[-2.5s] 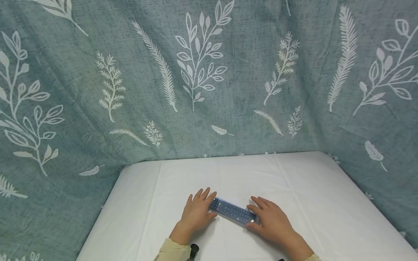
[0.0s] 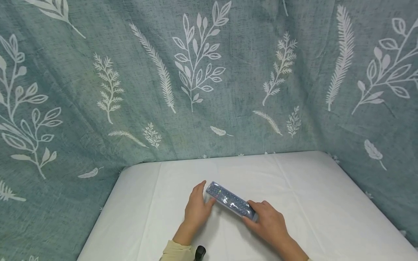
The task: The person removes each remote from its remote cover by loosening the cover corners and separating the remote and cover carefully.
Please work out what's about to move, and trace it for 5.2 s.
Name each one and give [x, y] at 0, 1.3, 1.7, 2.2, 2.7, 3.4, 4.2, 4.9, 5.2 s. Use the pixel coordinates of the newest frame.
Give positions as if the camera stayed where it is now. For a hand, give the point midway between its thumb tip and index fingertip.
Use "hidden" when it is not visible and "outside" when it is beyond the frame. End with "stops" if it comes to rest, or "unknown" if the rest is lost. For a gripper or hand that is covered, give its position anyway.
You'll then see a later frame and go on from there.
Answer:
left hand: [216, 188] [221, 183] [228, 181] [231, 180] [230, 183] [235, 193] [227, 186] [232, 192] [232, 191]
right hand: [249, 207] [243, 202] [241, 192] [240, 184] [240, 186] [241, 194] [243, 195] [241, 201] [241, 202]

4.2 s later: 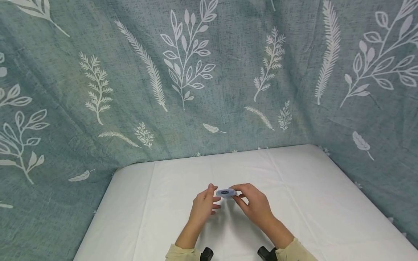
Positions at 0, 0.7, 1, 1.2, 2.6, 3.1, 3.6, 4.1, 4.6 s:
translucent blue silicone remote cover: [226, 194] [226, 200] [225, 201] [224, 200] [227, 200] [228, 202] stops
left hand: [220, 183] [226, 188] [226, 188] [225, 187] [224, 187] [226, 188] [224, 183] [230, 183] [229, 184]
right hand: [236, 191] [235, 197] [235, 198] [234, 198] [233, 177] [232, 182] [233, 183] stops

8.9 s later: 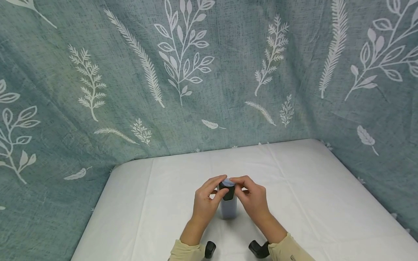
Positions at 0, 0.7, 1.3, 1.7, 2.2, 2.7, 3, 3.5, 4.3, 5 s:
left hand: [231, 181] [231, 181] [232, 181] [231, 186] [230, 190] [231, 193] [228, 192] [226, 188] stops
right hand: [238, 180] [239, 180] [238, 179] [237, 181] [237, 185] [237, 189] [237, 191] [237, 187] stops

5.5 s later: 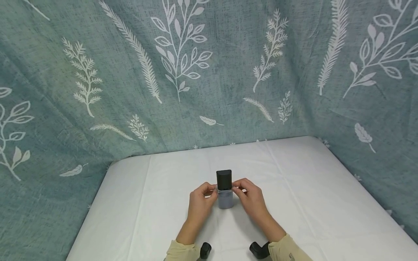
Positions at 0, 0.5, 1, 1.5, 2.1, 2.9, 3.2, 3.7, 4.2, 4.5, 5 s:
left hand: [221, 189] [222, 187] [221, 189] [221, 193] [222, 196] [223, 198] [223, 197] [225, 198] [227, 197] stops
right hand: [236, 185] [235, 186] [235, 186] [236, 190] stops

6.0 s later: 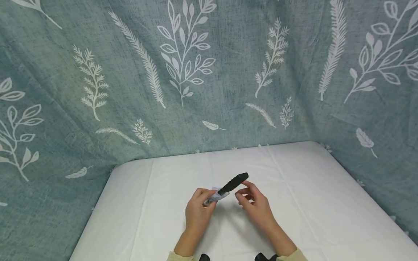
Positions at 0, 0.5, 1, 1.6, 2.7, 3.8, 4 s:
black remote control: [229, 186] [232, 189] [235, 191] [240, 191] [239, 194] stops
right hand: [241, 185] [246, 179] [244, 184] [250, 184] [252, 188] [243, 194] [243, 194]

